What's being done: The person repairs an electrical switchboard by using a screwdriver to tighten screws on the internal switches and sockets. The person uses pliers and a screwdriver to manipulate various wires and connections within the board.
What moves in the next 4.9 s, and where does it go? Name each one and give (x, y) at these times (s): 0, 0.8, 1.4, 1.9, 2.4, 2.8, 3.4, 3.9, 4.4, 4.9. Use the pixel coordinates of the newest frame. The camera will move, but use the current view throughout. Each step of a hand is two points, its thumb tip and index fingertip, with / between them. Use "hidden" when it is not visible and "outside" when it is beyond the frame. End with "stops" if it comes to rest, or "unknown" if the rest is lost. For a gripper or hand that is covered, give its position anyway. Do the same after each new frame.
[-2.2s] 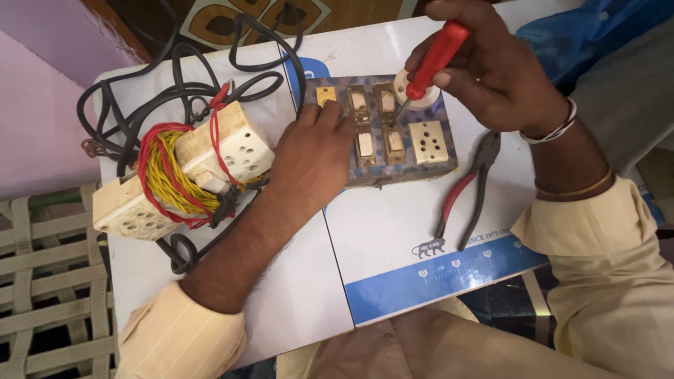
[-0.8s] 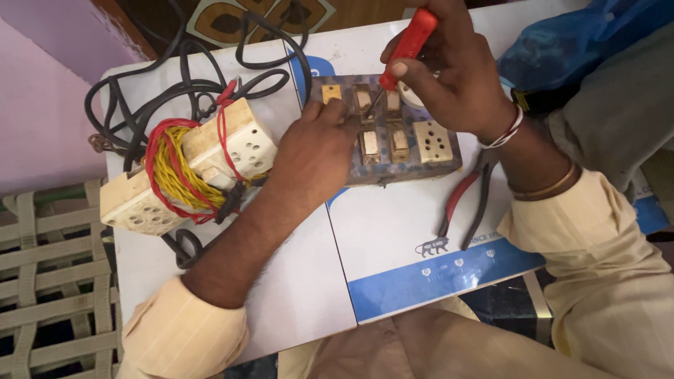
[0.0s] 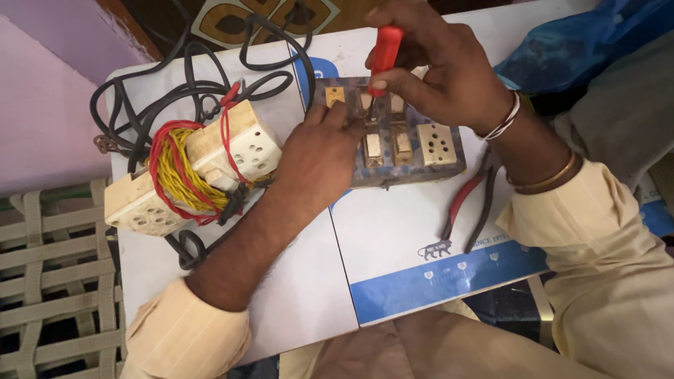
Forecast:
red-handled screwdriver: (383, 63) (397, 52) (412, 33) (435, 33) (425, 40) (429, 23) (407, 52) (385, 91) (403, 75) (410, 89)
metal screwdriver shaft: (371, 107) (375, 104) (379, 99) (411, 66) (389, 92) (400, 64) hidden hidden hidden hidden
left hand: (347, 144)/(357, 128) (347, 143)/(357, 127) (347, 142)/(362, 126) (348, 143)/(362, 121) (349, 145)/(361, 123) (349, 148)/(363, 123) (344, 145)/(363, 119) (332, 159)/(340, 126) (333, 159)/(339, 127) (331, 155)/(338, 122)
right hand: (376, 82)/(380, 24) (368, 84)/(403, 12) (393, 43)/(427, 7) (455, 11)/(454, 9) (428, 53)/(429, 14) (453, 12)/(448, 17) (418, 86)/(389, 78) (397, 116)/(382, 108) (417, 100)/(399, 85) (417, 121)/(398, 108)

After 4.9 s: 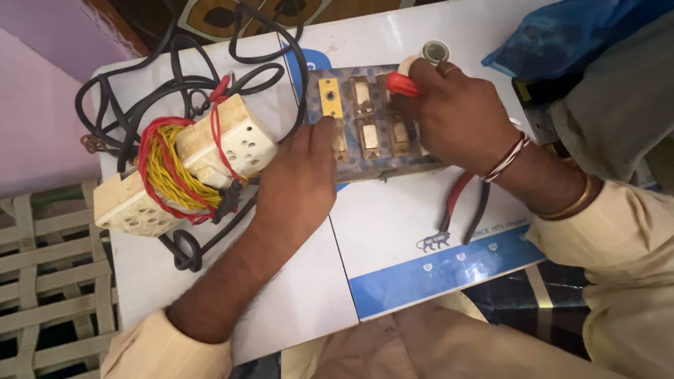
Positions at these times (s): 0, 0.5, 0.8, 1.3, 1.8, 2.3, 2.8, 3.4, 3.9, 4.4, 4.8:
red-handled screwdriver: (402, 84) (350, 109) (371, 123) (382, 106) (410, 104) (417, 124) (429, 95) (497, 94) (484, 9) (516, 42) (452, 56)
left hand: (321, 156)/(328, 122) (319, 158)/(315, 106) (317, 157)/(320, 111) (319, 162)/(326, 115) (323, 164)/(329, 117) (321, 168)/(331, 117) (325, 164)/(333, 119) (379, 189)/(383, 170) (380, 190)/(390, 172) (429, 95)/(420, 32) (430, 82)/(418, 59)
right hand: (410, 117)/(390, 104) (366, 144)/(334, 133) (385, 159)/(356, 146) (403, 138)/(366, 123) (422, 144)/(389, 134) (436, 153)/(410, 143) (432, 130)/(403, 118) (499, 20)/(491, 23) (461, 18)/(467, 25) (478, 1)/outside (434, 83)/(464, 55)

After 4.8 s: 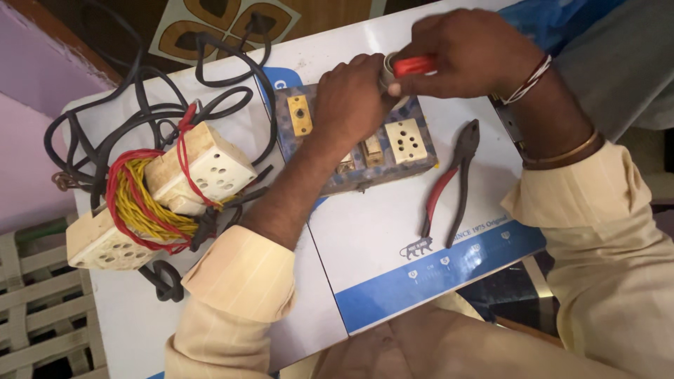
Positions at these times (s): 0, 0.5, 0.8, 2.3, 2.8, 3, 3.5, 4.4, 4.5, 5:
red-handled screwdriver: (414, 66) (431, 54) hidden hidden (432, 20) (428, 23) (429, 24) (430, 42) (464, 14) (457, 58)
metal screwdriver shaft: hidden hidden hidden hidden (418, 57) (416, 53) (416, 55) (400, 87) (430, 57) (296, 49)
left hand: (397, 92)/(383, 71) (402, 93)/(383, 73) (401, 94)/(381, 74) (395, 104)/(380, 69) (391, 105)/(377, 68) (392, 105)/(378, 67) (391, 104)/(378, 68) (406, 103)/(397, 94) (406, 109)/(398, 104) (341, 54)/(328, 45)
right hand: (399, 94)/(426, 64) (398, 73)/(427, 65) (395, 65)/(420, 66) unknown

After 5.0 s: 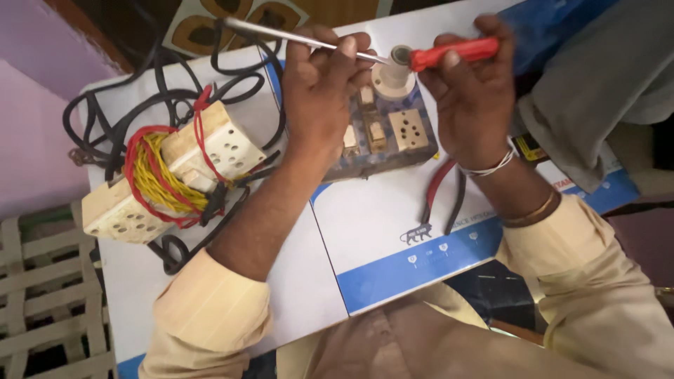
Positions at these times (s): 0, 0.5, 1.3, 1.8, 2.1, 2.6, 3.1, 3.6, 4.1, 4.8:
red-handled screwdriver: (455, 54) (447, 56) (442, 60) (443, 63) (453, 52) (450, 30) (435, 39) (448, 40) (442, 49) (434, 51)
metal screwdriver shaft: (311, 41) (321, 56) (317, 57) (331, 70) (351, 66) (395, 60) (402, 70) (418, 89) (411, 100) (408, 100)
left hand: (351, 47)/(339, 38) (363, 57)/(352, 49) (359, 58)/(348, 51) (379, 66)/(370, 64) (374, 59)/(373, 56) (376, 84)/(381, 74) (394, 89)/(397, 90) (399, 157)/(390, 103) (396, 156)/(390, 112) (395, 156)/(390, 114)
right hand: (453, 55)/(480, 20) (459, 56)/(467, 40) (457, 63)/(467, 47) (443, 73)/(474, 47) (455, 59)/(499, 28) (467, 31)/outside (469, 16)/(457, 29) (439, 52)/(448, 25) (428, 69)/(427, 48) (421, 78)/(459, 3)

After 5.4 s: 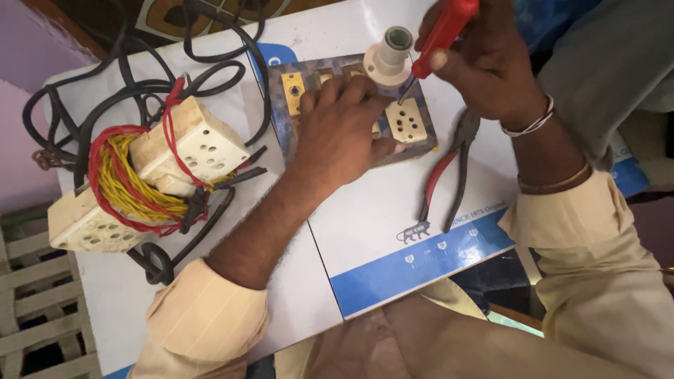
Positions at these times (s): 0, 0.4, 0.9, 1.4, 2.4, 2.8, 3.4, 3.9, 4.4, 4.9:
red-handled screwdriver: (440, 40) (436, 38) (437, 33) (459, 19) (417, 75) (406, 83) (413, 28) (402, 40) (402, 37) (404, 12)
metal screwdriver shaft: (406, 89) (406, 89) (406, 87) (422, 69) (380, 129) (377, 132) (380, 81) (372, 94) (369, 94) (373, 52)
left hand: (392, 147)/(386, 101) (390, 146)/(387, 102) (389, 147)/(383, 106) (376, 151)/(376, 100) (346, 139)/(360, 105) (348, 141)/(359, 104) (353, 142)/(357, 99) (360, 158)/(355, 101) (364, 170)/(355, 99) (360, 167)/(343, 86)
right hand: (432, 60)/outside (429, 59)/outside (426, 60)/outside (452, 27)/(468, 11) (412, 106)/(425, 29) (414, 111)/(400, 45) (399, 47)/(415, 20) (395, 64)/outside (385, 66)/outside (394, 25)/(410, 12)

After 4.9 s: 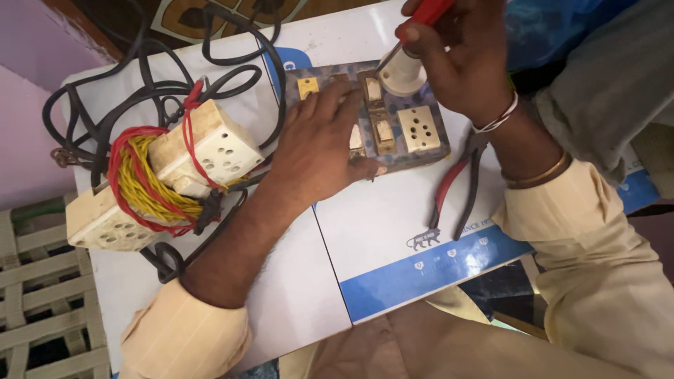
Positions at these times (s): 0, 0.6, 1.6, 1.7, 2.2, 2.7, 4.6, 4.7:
red-handled screwdriver: (421, 19) (425, 32) (413, 47) (416, 41) (428, 49) (409, 61) (478, 22) (474, 26)
metal screwdriver shaft: (389, 57) (388, 81) (383, 90) (385, 90) (387, 110) (376, 124) (461, 58) (457, 64)
patterned switchboard with bulb holder: (368, 119) (368, 119) (368, 119) (368, 119) (368, 119) (366, 115) (368, 94) (365, 99)
left hand: (372, 170)/(357, 89) (373, 171)/(356, 93) (371, 172)/(356, 91) (364, 169)/(357, 90) (339, 173)/(350, 129) (350, 175)/(354, 116) (313, 109)/(281, 74) (310, 108)/(279, 74)
right hand: (410, 32)/(426, 19) (410, 49)/(430, 12) (412, 68)/(424, 1) (410, 69)/outside (417, 75)/(448, 7) (402, 94)/(433, 8) outside/(486, 17) outside/(484, 17)

